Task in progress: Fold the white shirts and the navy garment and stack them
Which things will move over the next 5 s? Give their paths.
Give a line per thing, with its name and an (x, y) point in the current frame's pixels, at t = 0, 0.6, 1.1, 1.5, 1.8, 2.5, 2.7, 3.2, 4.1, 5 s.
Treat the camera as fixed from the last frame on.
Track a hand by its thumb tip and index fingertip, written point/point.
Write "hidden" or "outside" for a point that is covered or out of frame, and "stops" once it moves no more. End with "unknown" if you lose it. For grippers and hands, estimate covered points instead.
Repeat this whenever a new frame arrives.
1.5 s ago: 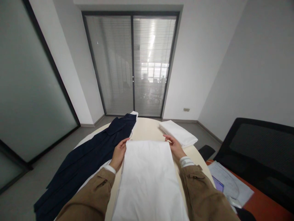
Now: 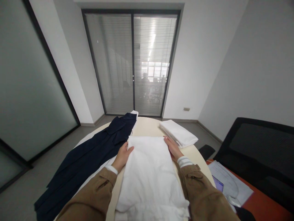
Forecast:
white shirt: (150, 175) (150, 167) (150, 161) (149, 154) stops
left hand: (135, 146)/(134, 142) (135, 148)/(128, 139) unknown
right hand: (163, 139)/(159, 139) (161, 143)/(160, 136) (161, 145)/(164, 132) (161, 142)/(163, 133) (163, 150)/(162, 143) (164, 165)/(160, 155) (164, 167)/(159, 162) (166, 163)/(165, 158) (167, 171)/(164, 168) (169, 177)/(166, 171)

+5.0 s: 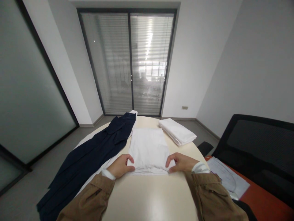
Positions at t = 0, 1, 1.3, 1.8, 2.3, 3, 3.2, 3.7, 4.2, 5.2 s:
white shirt: (148, 151) (147, 152) (147, 156) (146, 159) (148, 162) (150, 163) (150, 163) (148, 163) (147, 162) (149, 155)
left hand: (134, 169)/(133, 163) (137, 149)/(140, 148) (144, 162)/(146, 150) (147, 166)/(146, 152) (146, 143)/(144, 136) (144, 145)/(139, 137) (144, 145)/(139, 138) (137, 144)/(132, 136) (138, 147)/(137, 139) (138, 146)/(139, 138)
right hand: (169, 173)/(167, 168) (141, 161)/(141, 147) (145, 166)/(147, 153) (143, 142)/(146, 134) (145, 147)/(148, 138) (154, 144)/(160, 138) (155, 143)/(161, 137) (156, 142)/(161, 136) (156, 142)/(162, 136) (162, 147)/(158, 142)

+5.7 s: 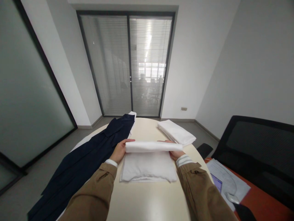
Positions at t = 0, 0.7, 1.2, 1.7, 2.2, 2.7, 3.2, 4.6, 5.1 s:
white shirt: (149, 159) (148, 157) (149, 157) (148, 158) (146, 159) (146, 159) (146, 159) (148, 146) (149, 146)
left hand: (133, 145)/(134, 140) (131, 145)/(126, 144) (138, 149)/(141, 142) (143, 157)/(145, 146) (148, 159)/(142, 145) (144, 154)/(139, 144) (151, 166)/(147, 147) (133, 142)/(132, 140) (127, 141)/(130, 144)
right hand: (163, 145)/(162, 144) (162, 146)/(162, 143) (162, 147)/(163, 146) (152, 142)/(149, 138) (147, 149)/(147, 143) (150, 147)/(153, 143) (152, 146)/(156, 143) unknown

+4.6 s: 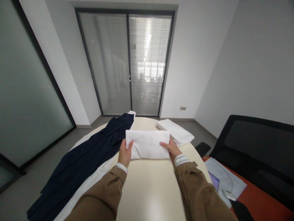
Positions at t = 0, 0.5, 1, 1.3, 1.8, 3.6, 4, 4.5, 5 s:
white shirt: (147, 145) (148, 144) (176, 118) (176, 120) (176, 125) (173, 127) stops
left hand: (133, 141)/(132, 139) (126, 139)/(130, 142) (139, 149)/(140, 150) stops

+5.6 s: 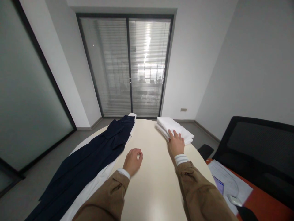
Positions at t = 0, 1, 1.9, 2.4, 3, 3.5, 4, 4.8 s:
navy garment: (81, 168) (81, 168) (87, 169) (97, 169) (117, 167) (123, 166) (133, 166) (140, 169)
white long-sleeved shirt: (93, 184) (93, 184) (82, 145) (83, 148) (88, 154) (89, 155) (91, 152) (93, 153)
left hand: (140, 154)/(142, 155) (128, 143)/(132, 138) (122, 161)/(123, 161) (139, 158)/(138, 156) (149, 167)/(148, 156) (154, 176)/(155, 169) (114, 141)/(111, 139) (115, 153)/(115, 145)
right hand: (171, 139)/(169, 130) (152, 151)/(149, 143) (143, 158)/(138, 151) (143, 153)/(140, 152) (149, 144)/(149, 138) (151, 147)/(149, 141) (155, 144)/(151, 142) (165, 143)/(162, 142)

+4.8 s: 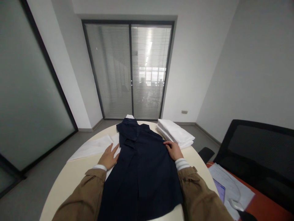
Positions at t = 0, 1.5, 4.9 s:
navy garment: (142, 169) (146, 170) (136, 170)
white long-sleeved shirt: (98, 152) (98, 167) (98, 167)
left hand: (118, 153)/(117, 146) (135, 153)/(129, 144) (111, 147)/(109, 144)
right hand: (166, 145)/(163, 143) (161, 191)/(155, 157) unknown

